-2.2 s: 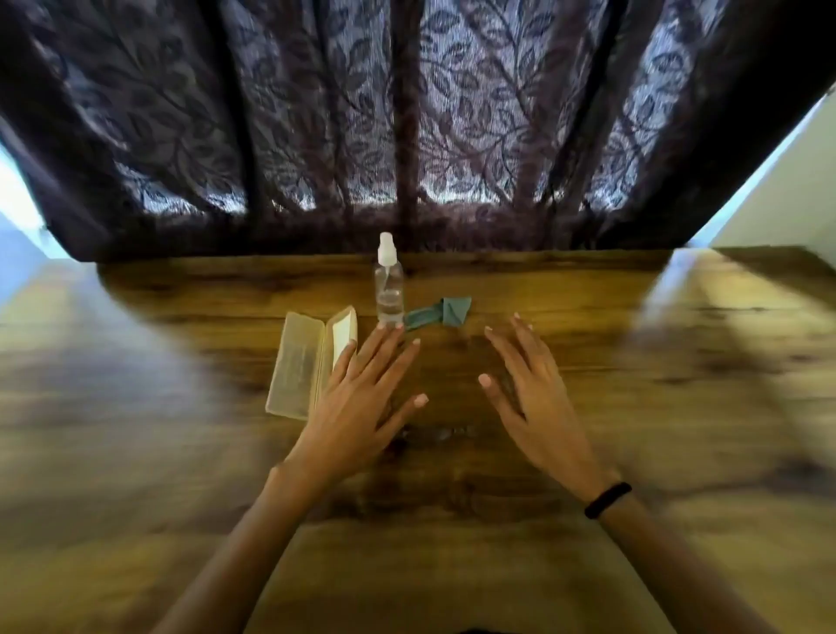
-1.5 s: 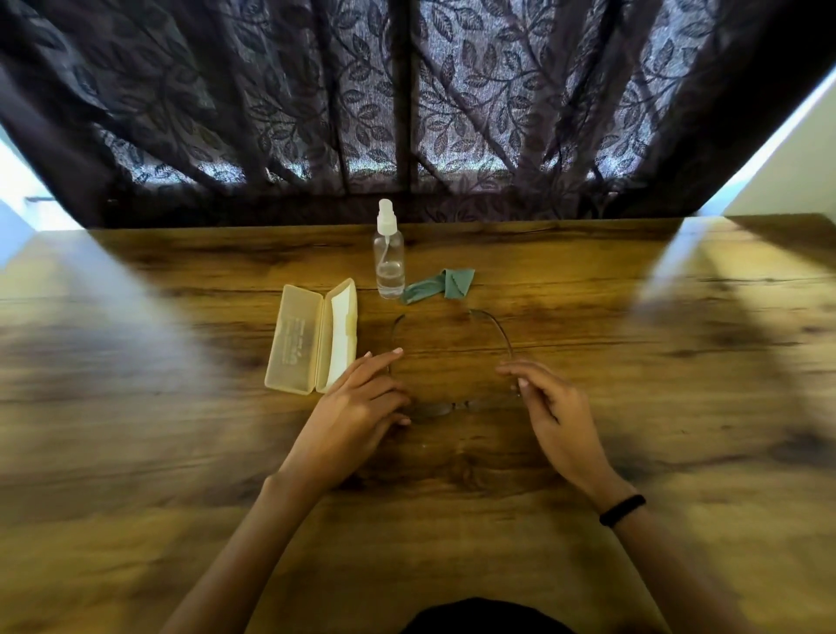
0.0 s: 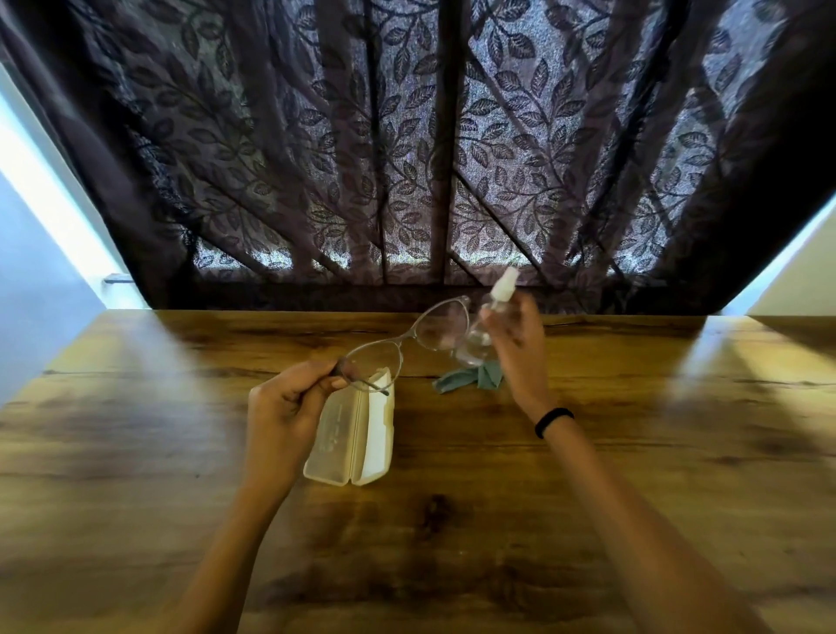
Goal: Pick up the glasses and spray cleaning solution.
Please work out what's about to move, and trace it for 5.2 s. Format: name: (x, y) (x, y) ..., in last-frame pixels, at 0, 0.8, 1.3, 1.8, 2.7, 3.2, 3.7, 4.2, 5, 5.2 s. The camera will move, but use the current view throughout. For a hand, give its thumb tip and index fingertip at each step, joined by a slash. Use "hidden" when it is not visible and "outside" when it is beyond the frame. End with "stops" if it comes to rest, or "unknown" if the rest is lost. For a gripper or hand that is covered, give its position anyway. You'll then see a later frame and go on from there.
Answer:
clear-framed eyeglasses: (406, 339) (489, 340) (493, 341) (491, 341) (469, 313) (435, 324) (448, 348) (443, 324) (456, 324) (456, 323)
clear spray bottle with white nozzle: (487, 322) (522, 392) (544, 391) (606, 382) (590, 418) (590, 418) (590, 418) (590, 418) (499, 364) (524, 353)
left hand: (334, 374)/(354, 359) (420, 357)/(437, 340) (423, 357)/(436, 340) (420, 358)/(435, 342) (412, 352)/(425, 331) (380, 348)/(393, 326) (419, 340)/(432, 321) (398, 341)/(396, 330) (415, 346)/(415, 330) (411, 347)/(413, 330)
right hand: (482, 312)/(490, 295) (482, 386)/(491, 329) (499, 379)/(516, 320) (570, 345)/(614, 297) (572, 311)/(576, 281) (540, 306)/(520, 300) (519, 316)/(497, 313) (541, 372)/(592, 323) (468, 358)/(473, 303) (496, 344)/(507, 293)

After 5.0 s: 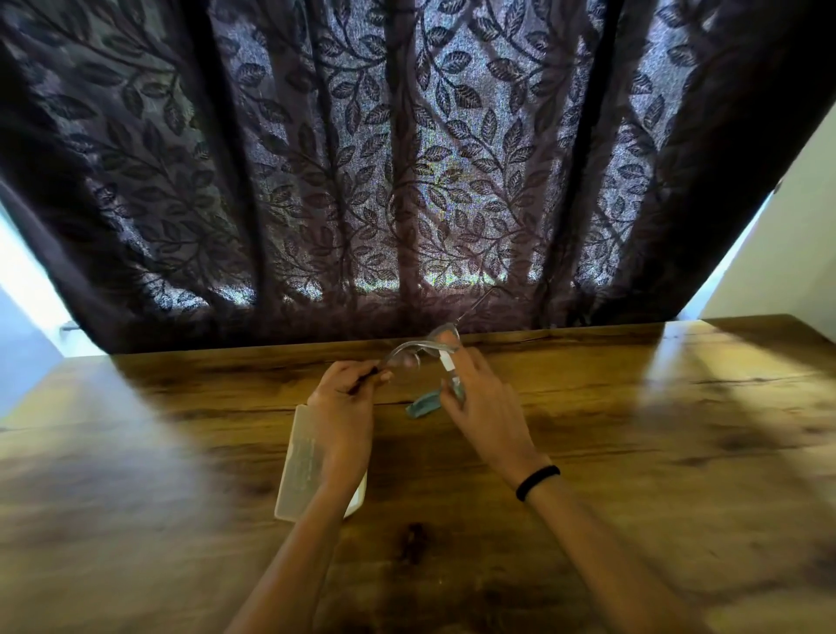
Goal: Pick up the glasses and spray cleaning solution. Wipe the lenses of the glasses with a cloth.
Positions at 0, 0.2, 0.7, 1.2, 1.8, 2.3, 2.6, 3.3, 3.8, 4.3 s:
clear-framed eyeglasses: (421, 349) (421, 348) (416, 348) (412, 349) (404, 348) (402, 345) (411, 340) stops
clear spray bottle with white nozzle: (457, 388) (482, 374) (535, 376) (535, 396) stops
green cleaning cloth: (428, 404) (428, 404) (428, 404) (428, 404) (432, 395) (435, 384) (405, 351) (392, 368) (400, 364) (401, 373)
left hand: (384, 374)/(382, 358) (380, 374)/(380, 358) (374, 374)/(374, 358) (372, 375)/(369, 356) (368, 375)/(362, 362) (367, 370)/(360, 358) (374, 371)/(372, 353) (370, 371)/(368, 351) (377, 367)/(373, 350) (377, 372)/(371, 354)
right hand: (436, 382)/(436, 328) (463, 365)/(469, 315) (514, 354)/(558, 311) (511, 383)/(567, 338) (446, 384)/(448, 371) (455, 364)/(455, 367) (426, 337)/(421, 334) (393, 386)/(382, 363) (402, 388)/(396, 360) (397, 387)/(397, 381)

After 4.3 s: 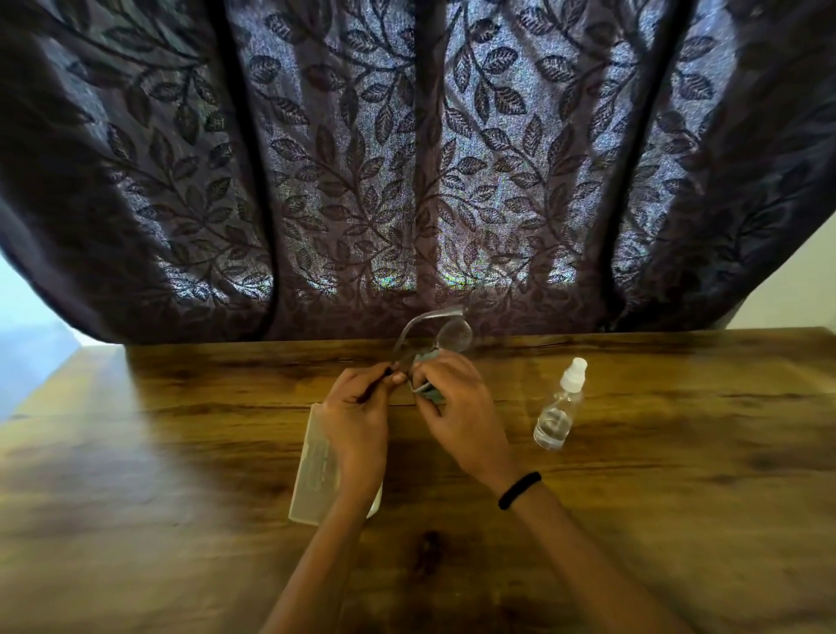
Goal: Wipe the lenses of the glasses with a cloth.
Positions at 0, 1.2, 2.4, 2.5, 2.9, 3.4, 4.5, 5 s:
green cleaning cloth: (428, 380) (422, 363) (427, 338) (428, 344) (455, 357) (459, 332) (458, 341) (457, 330)
left hand: (397, 375)/(392, 356) (400, 360)/(393, 341) (387, 360)/(377, 332) (385, 361)/(375, 335) (377, 365)/(370, 346) (388, 360)/(376, 337) stops
right hand: (417, 391)/(418, 386) (423, 371)/(442, 323) (435, 368)/(413, 348) (434, 369)/(411, 356) (462, 371)/(450, 351) (464, 360)/(453, 330) (461, 359)/(467, 326) (464, 357)/(443, 329)

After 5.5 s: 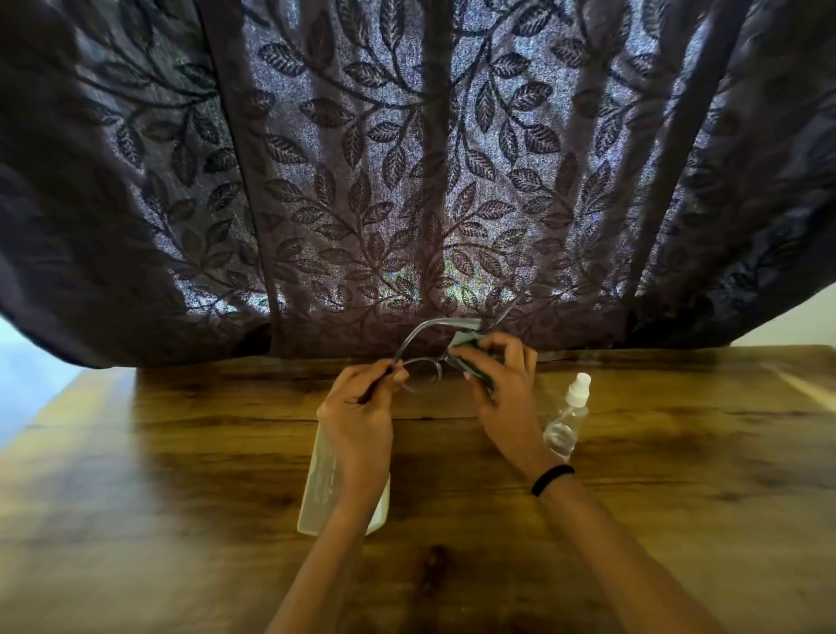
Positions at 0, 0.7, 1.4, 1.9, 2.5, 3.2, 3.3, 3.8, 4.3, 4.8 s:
clear-framed eyeglasses: (441, 357) (442, 354) (433, 354) (427, 354) (451, 366) (407, 348) (409, 348) (440, 361) (444, 342) (443, 341)
green cleaning cloth: (465, 349) (485, 352) (462, 360) (488, 447) (483, 468) (483, 468) (483, 468) (483, 468) (464, 391) (436, 370)
left hand: (400, 373)/(392, 352) (402, 373)/(398, 356) (393, 372)/(383, 352) (384, 374)/(374, 353) (399, 385)/(367, 344) (452, 379)/(461, 321) (446, 375)/(456, 327) (423, 364)/(424, 352) (401, 367)/(398, 343) (397, 363)/(401, 344)
right hand: (469, 372)/(454, 344) (478, 367)/(478, 346) (458, 373)/(448, 339) (494, 424)/(487, 403) (502, 335)/(499, 329) (461, 363)/(456, 356) (456, 367)/(447, 358) (468, 431)/(474, 424) (457, 379)/(454, 362) (436, 359)/(432, 341)

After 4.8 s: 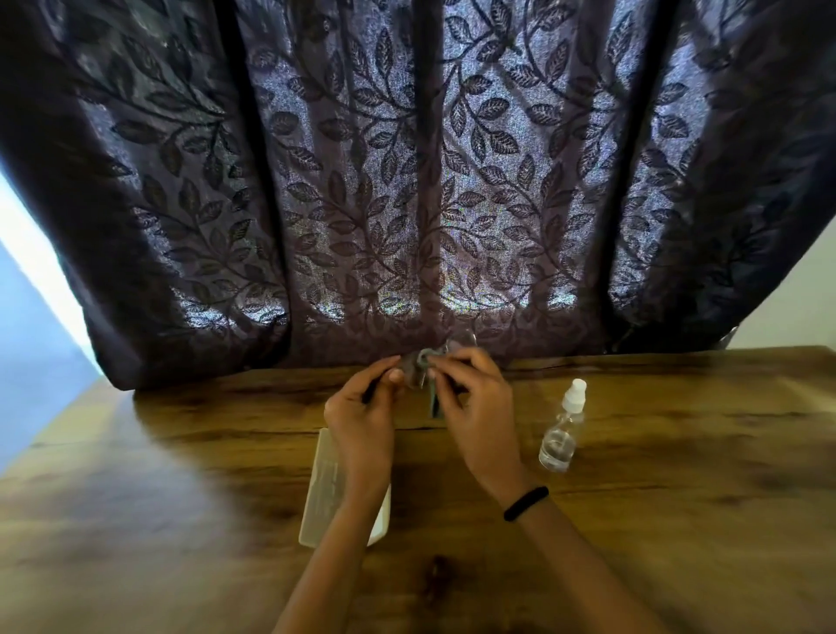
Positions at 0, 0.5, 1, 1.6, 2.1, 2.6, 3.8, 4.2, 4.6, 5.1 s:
clear-framed eyeglasses: (439, 350) (435, 346) (437, 347) (433, 346) (436, 350) (429, 349) (448, 366) stops
green cleaning cloth: (432, 379) (444, 380) (424, 392) (424, 392) (451, 389) (435, 374) (469, 364) (469, 364) (489, 356) (482, 357)
left hand: (395, 373)/(398, 354) (403, 361)/(407, 342) (403, 364)/(408, 344) (399, 358)/(406, 340) (387, 357)/(394, 345) (396, 359)/(401, 346) (403, 400)/(421, 395) stops
right hand: (433, 368)/(428, 350) (448, 361)/(441, 341) (424, 366)/(413, 342) (423, 366)/(412, 340) (449, 377)/(439, 355) (438, 364)/(430, 338) (461, 367)/(457, 346) (467, 357)/(463, 338) (490, 338)/(487, 323) (486, 342)/(482, 326)

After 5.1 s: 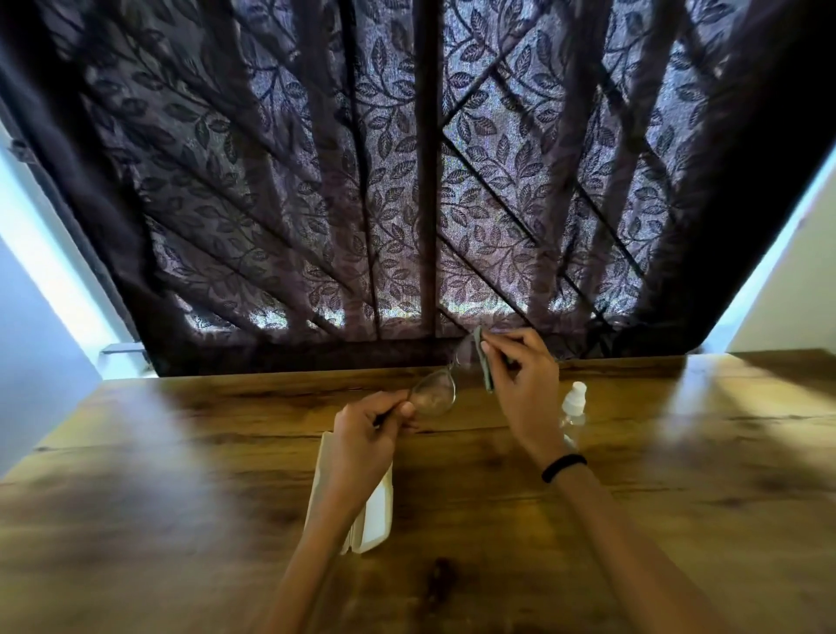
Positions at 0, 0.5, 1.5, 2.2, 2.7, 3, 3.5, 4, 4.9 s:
clear-framed eyeglasses: (451, 369) (448, 365) (433, 359) (426, 343) (429, 353) (441, 366) (415, 336) (409, 328) (398, 327)
green cleaning cloth: (485, 359) (461, 377) (500, 350) (486, 381) (490, 378) (485, 353) (486, 407) (463, 391) (448, 439)
left hand: (405, 404)/(426, 398) (404, 399)/(426, 389) (381, 402)/(399, 397) (376, 393)/(398, 391) (378, 398)/(395, 402) (389, 407)/(405, 411) (373, 389)/(394, 386) (388, 389)/(398, 385) (369, 382)/(386, 385)
right hand: (488, 345)/(484, 329) (466, 365)/(458, 345) (509, 337)/(507, 321) (493, 374)/(487, 361) (497, 368)/(491, 352) (491, 346)/(488, 322) (493, 396)/(490, 384) (466, 384)/(471, 357) (455, 445)/(448, 418)

